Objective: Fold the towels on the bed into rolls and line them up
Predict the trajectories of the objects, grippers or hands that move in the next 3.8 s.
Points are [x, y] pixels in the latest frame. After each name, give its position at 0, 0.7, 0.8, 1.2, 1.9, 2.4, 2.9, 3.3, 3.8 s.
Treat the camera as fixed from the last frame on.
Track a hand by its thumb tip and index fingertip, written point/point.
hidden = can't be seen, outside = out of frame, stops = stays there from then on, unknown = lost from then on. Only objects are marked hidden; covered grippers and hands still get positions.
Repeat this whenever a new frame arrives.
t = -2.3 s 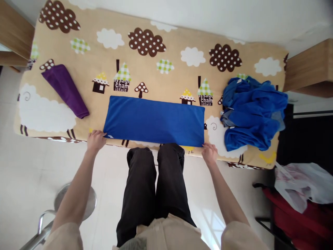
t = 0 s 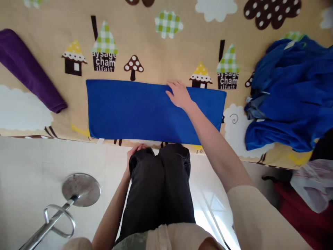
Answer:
blue towel: [155, 112] [155, 112] [156, 114] [157, 114] hidden [220, 217] [171, 63] [158, 107] [159, 106]
left hand: [138, 144]/[139, 142] [161, 139]/[158, 144] [160, 140]/[157, 146] [101, 134]/[106, 129] unknown
right hand: [166, 90]/[166, 85] [154, 85]/[156, 81] [153, 80]/[155, 76] [191, 1]/[193, 12] unknown

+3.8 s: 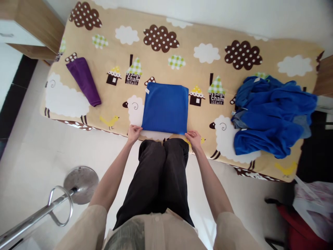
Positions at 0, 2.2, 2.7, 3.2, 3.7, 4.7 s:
left hand: [142, 128]/[141, 129] [152, 88]/[148, 86] [159, 95]/[160, 87] [152, 130]/[155, 120] [143, 130]/[151, 127] [142, 127]/[142, 128]
right hand: [184, 134]/[189, 133] [180, 88]/[183, 87] [173, 96]/[175, 89] [176, 130]/[177, 120] [181, 133]/[177, 128] [182, 129]/[184, 132]

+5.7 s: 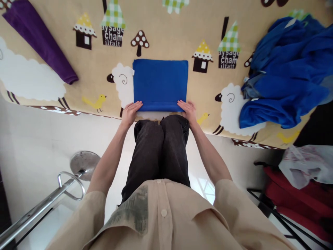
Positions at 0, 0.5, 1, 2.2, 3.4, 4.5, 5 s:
blue towel: [160, 86] [159, 91] [160, 94] [160, 99] [160, 101] [107, 61] [78, 68]
left hand: [136, 111]/[145, 106] [136, 106]/[136, 104] [136, 108]/[133, 101] [137, 104]/[134, 101] [138, 98]/[135, 97] [79, 55]/[75, 47] [44, 69]/[28, 51]
right hand: [182, 110]/[175, 105] [183, 106]/[183, 105] [183, 107]/[185, 101] [183, 103]/[184, 102] [180, 100]/[183, 97] [123, 95]/[121, 83] [90, 91]/[90, 84]

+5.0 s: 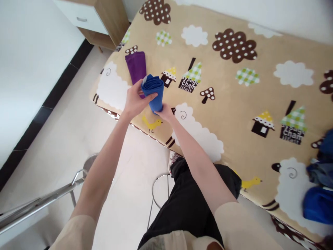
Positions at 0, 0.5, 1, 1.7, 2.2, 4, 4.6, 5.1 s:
blue towel: [154, 92] [154, 88] [157, 81] stops
blue towel: hidden hidden outside outside hidden [183, 205] outside [290, 126]
left hand: [156, 95]/[151, 82] [153, 96]/[134, 69] [210, 184]/[222, 175] [232, 200]/[240, 199] [246, 214]/[262, 214] unknown

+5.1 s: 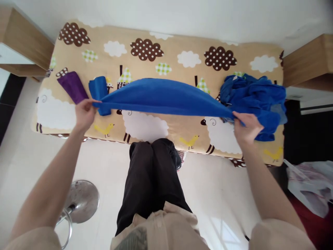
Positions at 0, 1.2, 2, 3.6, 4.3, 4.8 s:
blue towel: [164, 97] [163, 117] stops
left hand: [97, 103]/[97, 102] [136, 129]/[138, 121] [135, 124]/[132, 116] [131, 100]/[127, 90] [123, 131]/[117, 127] [163, 135]/[165, 138]
right hand: [236, 117]/[232, 113] [182, 135]/[182, 130] [194, 126]/[201, 120] [209, 106]/[213, 100] [217, 136]/[223, 128] [164, 98]/[166, 97]

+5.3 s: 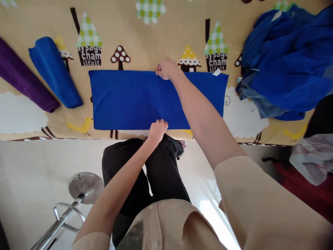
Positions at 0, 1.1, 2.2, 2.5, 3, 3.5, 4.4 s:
blue towel: [157, 100] [143, 5] [163, 74] outside [159, 89] [157, 98] [158, 101]

